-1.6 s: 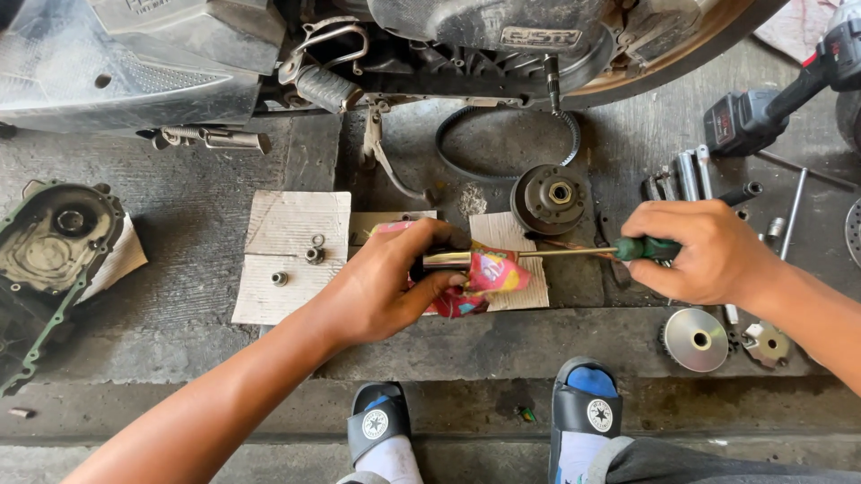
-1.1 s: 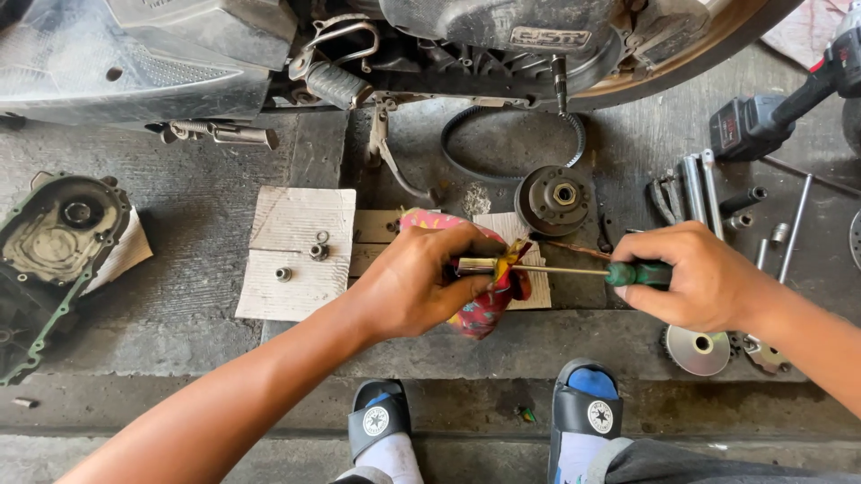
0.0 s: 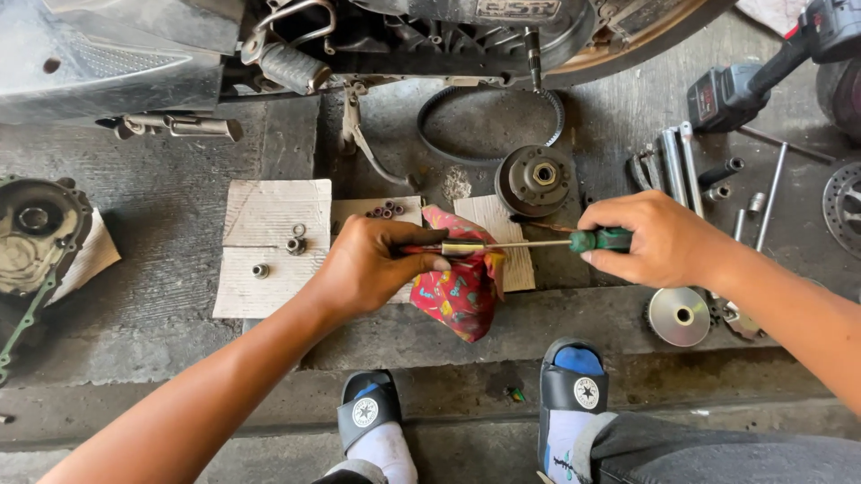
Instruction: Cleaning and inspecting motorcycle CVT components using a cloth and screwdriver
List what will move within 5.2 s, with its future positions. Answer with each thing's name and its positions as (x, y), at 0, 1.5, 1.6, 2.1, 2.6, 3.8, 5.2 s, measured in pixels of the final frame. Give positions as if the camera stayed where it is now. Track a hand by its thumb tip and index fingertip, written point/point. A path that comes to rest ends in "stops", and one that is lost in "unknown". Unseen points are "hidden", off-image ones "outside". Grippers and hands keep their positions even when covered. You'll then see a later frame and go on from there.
red patterned cloth: (457, 285) (466, 301) (464, 303) (488, 265) (521, 314) (529, 315) (532, 320)
cylindrical metal bushing: (460, 249) (474, 257) (472, 264) (521, 250) (499, 262) (482, 242) (471, 262)
left hand: (442, 265)/(443, 243) (453, 273)/(451, 259) (449, 278)/(448, 271) (414, 244)/(405, 243) (473, 258)/(480, 248) (460, 245)/(469, 224) (476, 278)/(470, 255)
right hand: (594, 257)/(586, 244) (460, 294)/(454, 261) (466, 292)/(479, 271) (510, 273)/(513, 246) (514, 265)/(496, 284) (511, 232)/(501, 259) (502, 260)/(503, 267)

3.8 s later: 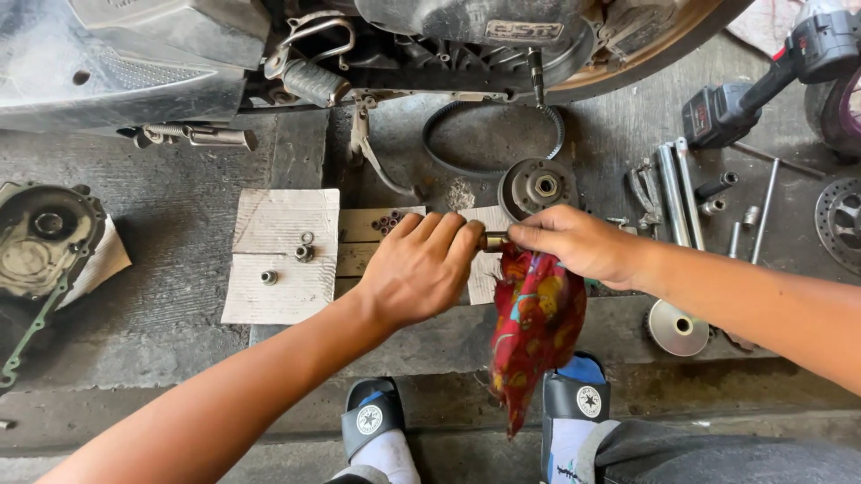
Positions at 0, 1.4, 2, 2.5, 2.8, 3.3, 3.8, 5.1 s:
red patterned cloth: (535, 312) (538, 316) (567, 196) (482, 232) (472, 278) (483, 272) (480, 282) (536, 267)
cylindrical metal bushing: (491, 241) (480, 260) (366, 257) (467, 281) (469, 271) (472, 254) (477, 225) (504, 215)
left hand: (470, 243)/(478, 223) (485, 275)/(478, 253) (378, 272)/(378, 254) (466, 309)/(459, 268) (479, 290)/(485, 269) (499, 244)/(488, 249) (488, 204)/(482, 216) (497, 234)/(459, 192)
right hand: (517, 233)/(508, 259) (510, 259)/(510, 267) (612, 208)/(580, 177) (542, 247)/(530, 221) (510, 276)/(493, 261) (489, 284)/(484, 216) (476, 258)/(477, 197) (560, 230)/(564, 184)

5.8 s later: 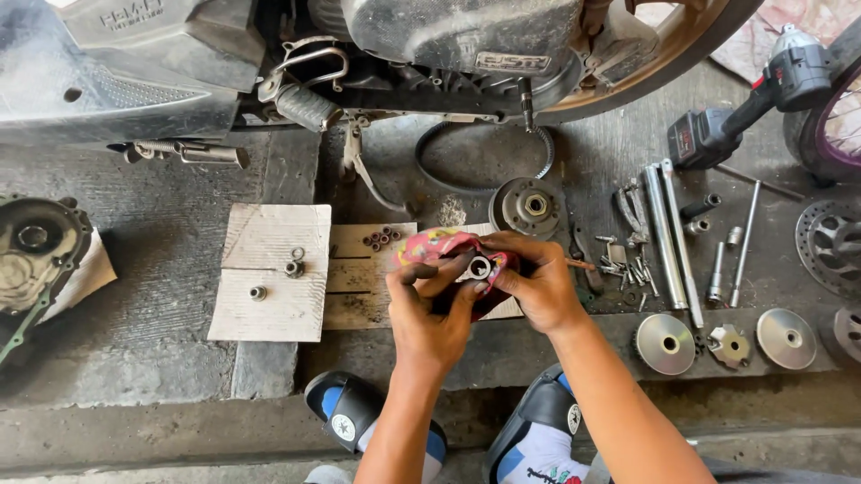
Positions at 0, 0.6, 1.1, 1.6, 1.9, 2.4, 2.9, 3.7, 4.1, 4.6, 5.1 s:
red patterned cloth: (451, 253) (511, 339) (492, 270) (514, 315) (506, 291) (501, 298) (505, 322) (526, 323) (498, 318) (483, 333) (485, 269)
cylindrical metal bushing: (479, 268) (509, 273) (514, 278) (499, 278) (490, 273) (474, 264) (482, 280) (485, 278) (484, 277) (472, 278) (492, 268)
left hand: (476, 283)/(423, 274) (506, 285)/(457, 263) (519, 287)/(487, 300) (501, 289)/(492, 277) (498, 286)/(477, 274) (473, 278)/(440, 258) (470, 281)/(465, 261) (467, 271)/(432, 266) (486, 277)/(446, 270) (465, 283)/(441, 271) (459, 282)/(431, 272)
right hand: (484, 282)/(481, 253) (501, 276)/(506, 245) (513, 279)/(514, 257) (503, 262)/(500, 260) (481, 276)/(487, 262) (484, 289)/(481, 253) (490, 304)/(494, 269) (490, 282)/(493, 275) (489, 273)/(486, 268) (480, 268)/(478, 263) (468, 284)/(469, 264)

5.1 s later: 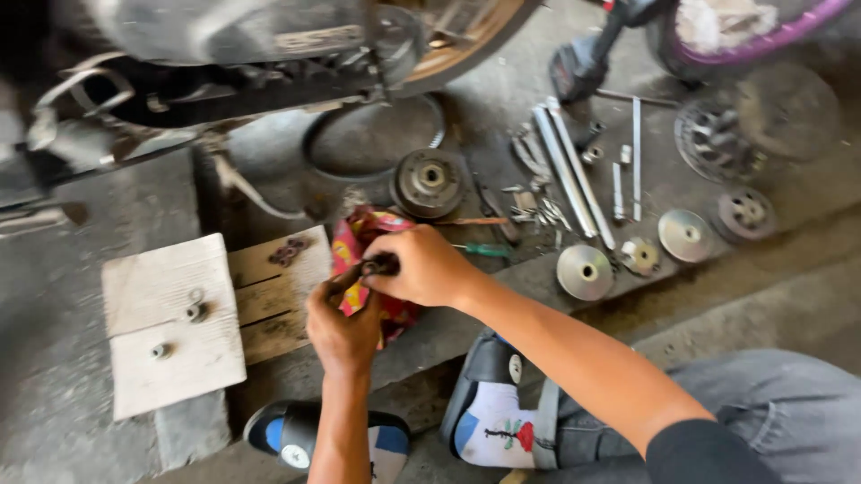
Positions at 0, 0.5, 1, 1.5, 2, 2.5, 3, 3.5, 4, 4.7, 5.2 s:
red patterned cloth: (374, 269) (412, 254) (412, 254) (412, 254) (374, 272) (370, 263) (372, 243) (355, 233) (327, 215) (379, 222) (374, 283)
cylindrical metal bushing: (378, 266) (601, 205) (651, 232) (646, 228) (655, 242) stops
left hand: (372, 280)/(336, 280) (387, 299)/(363, 273) (358, 300)/(317, 278) (373, 303)/(338, 280) (382, 327)/(355, 314) (373, 318)/(353, 285) (329, 239)/(323, 220) (257, 208)/(268, 202) (126, 162)/(162, 181) (338, 131)/(327, 71) (362, 347)/(362, 324)
right hand: (371, 285)/(368, 263) (596, 219)/(590, 203) (649, 241)/(650, 230) (649, 229)/(652, 223) (437, 266)/(437, 258) (385, 216)/(385, 206) (445, 192)/(428, 188) (466, 145)/(443, 128) (457, 99)/(449, 81) (435, 99)/(398, 88) (516, 293)/(485, 306)

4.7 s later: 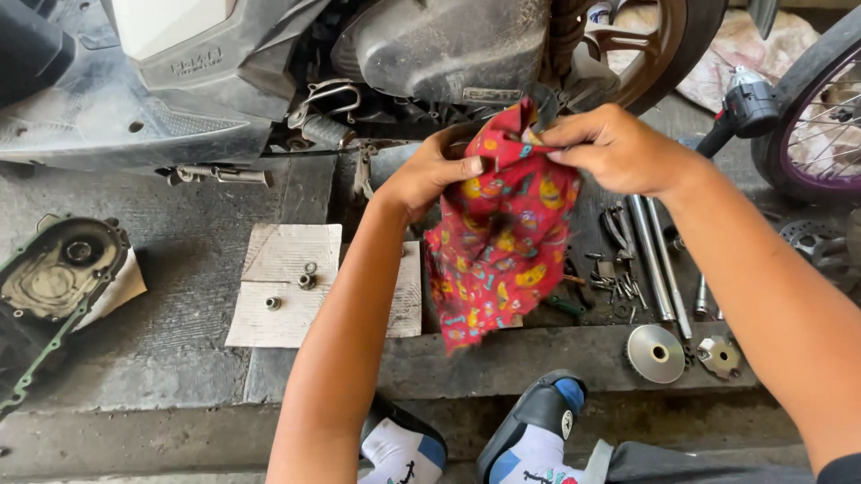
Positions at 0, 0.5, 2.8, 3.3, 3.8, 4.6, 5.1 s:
red patterned cloth: (500, 231) (487, 279) (583, 177) (589, 187) (546, 239) (490, 308) (489, 301)
left hand: (487, 167)/(481, 130) (449, 334)/(454, 317) (396, 288)/(383, 288) (433, 305)/(415, 307) (416, 264)/(422, 270) (445, 326)/(435, 320) (438, 334)/(431, 334)
right hand: (557, 160)/(534, 148) (587, 324)/(557, 329) unknown

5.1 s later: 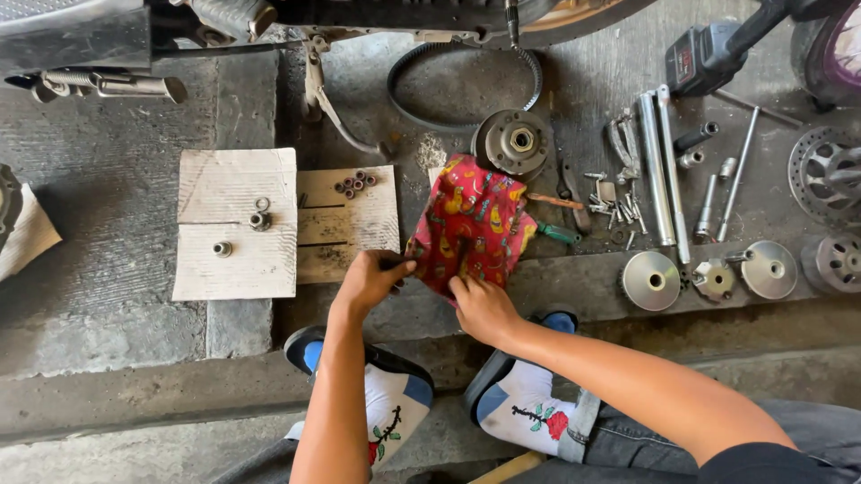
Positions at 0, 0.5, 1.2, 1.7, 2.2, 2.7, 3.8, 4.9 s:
red patterned cloth: (471, 229) (459, 244) (474, 223) (443, 220) (443, 239) (408, 232) (503, 225) (507, 232)
small metal nut: (222, 249) (222, 249) (222, 249) (222, 249) (222, 249) (222, 249) hidden (477, 221)
left hand: (412, 268)/(403, 266) (402, 256)/(394, 269) (440, 235)/(449, 223) (429, 232)/(441, 225) (431, 231)/(415, 223) (417, 234)/(410, 241) (234, 232)/(215, 222) (475, 225)/(473, 226)
right hand: (456, 312)/(454, 284) (445, 298)/(441, 291) (463, 280)/(472, 240) (435, 247)/(438, 204) (459, 212)/(465, 215) (425, 275)/(422, 208) (491, 212)/(493, 199) (477, 225)/(481, 211)

